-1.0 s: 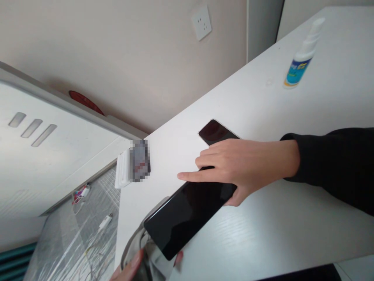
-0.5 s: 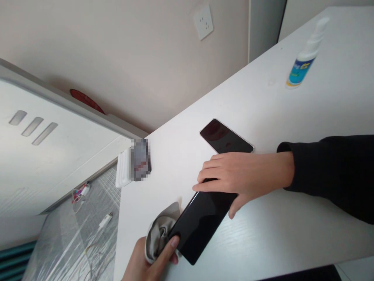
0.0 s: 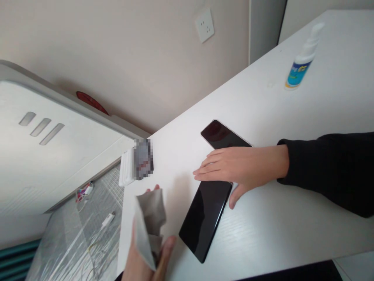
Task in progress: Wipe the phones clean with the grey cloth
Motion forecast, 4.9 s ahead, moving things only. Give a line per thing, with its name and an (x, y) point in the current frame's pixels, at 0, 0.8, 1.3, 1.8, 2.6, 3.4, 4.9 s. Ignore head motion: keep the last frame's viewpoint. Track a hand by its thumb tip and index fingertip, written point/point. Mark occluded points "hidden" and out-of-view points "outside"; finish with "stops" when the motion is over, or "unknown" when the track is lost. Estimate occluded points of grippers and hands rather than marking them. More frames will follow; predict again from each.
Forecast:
black smartphone: (206, 217) (215, 191) stops
grey cloth: (151, 225) (215, 222) (222, 209) (200, 228) (205, 225) (191, 221) (197, 234)
left hand: (169, 234)/(152, 200) outside/(207, 229) (231, 238)/(225, 189) (209, 258)/(200, 216) (199, 242)/(204, 216) (196, 231)/(199, 204) (200, 251)/(203, 220)
right hand: (229, 210)/(197, 181) (229, 200)/(210, 179) (226, 184)/(213, 178) (230, 209)/(210, 177) (226, 208)/(211, 174) (228, 210)/(214, 174) (229, 211)/(208, 179)

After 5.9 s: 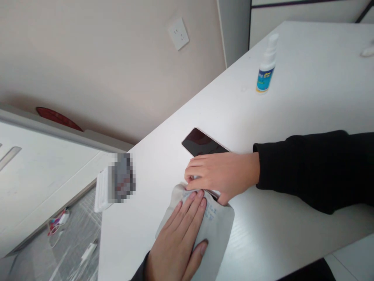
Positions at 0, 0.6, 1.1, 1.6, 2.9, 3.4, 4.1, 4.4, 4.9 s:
black smartphone: (164, 188) (164, 188) (164, 188) (164, 188) (164, 188) (164, 188) (164, 188) (164, 188) (162, 197)
lilac smartphone: (204, 145) (204, 145) (204, 145) (200, 153) (203, 183) (204, 191) (214, 192) (200, 187) (136, 175)
grey cloth: (200, 230) (190, 250) (196, 217) (179, 175) (216, 144) (202, 163) (213, 178) (217, 177) (214, 172)
left hand: (203, 241)/(205, 206) (193, 266)/(194, 229) (197, 215)/(198, 186) (173, 172)/(174, 155) (193, 202)/(186, 186) (206, 204)/(183, 180) (207, 221)/(193, 171) (200, 211)/(175, 167) (134, 182)/(129, 171)
right hand: (210, 200)/(197, 192) (214, 224)/(193, 193) (202, 198)/(183, 184) (194, 163)/(179, 159) (212, 139)/(201, 143) (198, 174)/(194, 174) (199, 183)/(186, 170) (203, 172)/(180, 174) (171, 198)/(158, 207)

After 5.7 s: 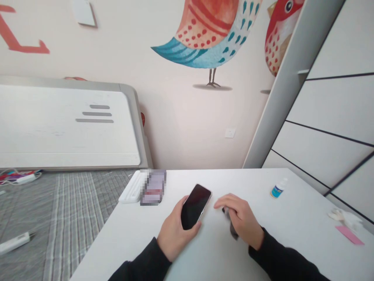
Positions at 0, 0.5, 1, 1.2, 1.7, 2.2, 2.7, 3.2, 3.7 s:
black smartphone: (223, 221) (248, 220) stops
lilac smartphone: (195, 207) (204, 228) (202, 239) (201, 241) (201, 245) (197, 225) (199, 224) (202, 228) (176, 208)
grey cloth: (230, 222) (216, 194) stops
clear phone case: hidden hidden (205, 234) (205, 236) (205, 240) (201, 221) (203, 221) (205, 224) (224, 250)
left hand: (196, 221)/(188, 197) (199, 243)/(204, 208) (202, 264)/(207, 214) (202, 263)/(207, 215) (202, 263)/(207, 218) (200, 244)/(200, 203) (201, 235)/(200, 200) (205, 248)/(203, 207) (171, 196)/(187, 194)
right hand: (225, 204)/(215, 208) (218, 208)/(209, 207) (223, 226)/(207, 222) (225, 230)/(207, 225) (219, 245)/(209, 233) (223, 226)/(208, 218) (216, 238)/(207, 215) (222, 233)/(211, 217) (221, 216)/(214, 214)

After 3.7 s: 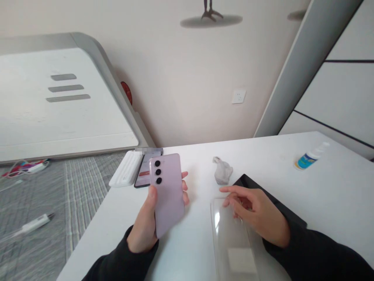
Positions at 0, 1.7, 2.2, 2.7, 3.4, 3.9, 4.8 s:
lilac smartphone: (168, 194) (196, 220) (197, 233) (202, 208) (197, 226) (200, 240) (200, 233)
grey cloth: (222, 171) (199, 228) (206, 199) (190, 242) (196, 221) (202, 210) (212, 183)
clear phone case: (234, 240) hidden hidden (226, 280) stops
left hand: (152, 183)/(183, 175) (187, 195)/(215, 206) (182, 192)/(217, 211) (182, 190)/(216, 208) (181, 191)/(217, 207) (185, 190)/(218, 205) (179, 193)/(215, 199)
right hand: (229, 198)/(219, 194) outside/(186, 228) (201, 280)/(188, 209) outside/(182, 231) outside/(189, 221) outside/(187, 220) outside/(193, 208)

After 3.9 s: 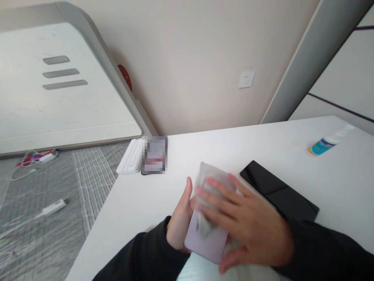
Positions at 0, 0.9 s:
grey cloth: (210, 195) (218, 170)
right hand: (217, 268)/(197, 204) (217, 260)/(202, 193)

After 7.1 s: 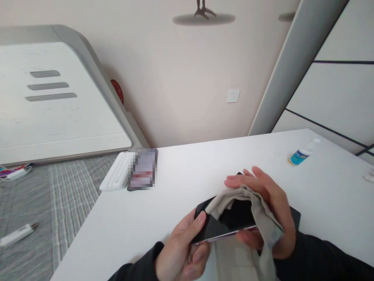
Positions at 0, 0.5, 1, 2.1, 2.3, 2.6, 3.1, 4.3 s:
lilac smartphone: (225, 220) (223, 212) (220, 209) (216, 212) (223, 210) (215, 214) (232, 218) (232, 241)
grey cloth: (251, 205) (242, 193) (240, 189) (248, 204) (243, 187) (242, 200) (250, 196) (244, 195)
left hand: (205, 211)/(209, 219) (202, 208)/(204, 217) (201, 207)/(202, 216) (203, 208)/(203, 219) (202, 209)/(201, 220) (203, 210)/(203, 219) (208, 215)/(213, 215) (222, 253)/(236, 234)
right hand: (237, 237)/(243, 179) (239, 232)/(229, 176) (232, 219)/(226, 177) (237, 212)/(226, 186) (237, 217)/(225, 173) (235, 215)/(224, 182) (257, 240)/(238, 187) (274, 227)/(231, 177)

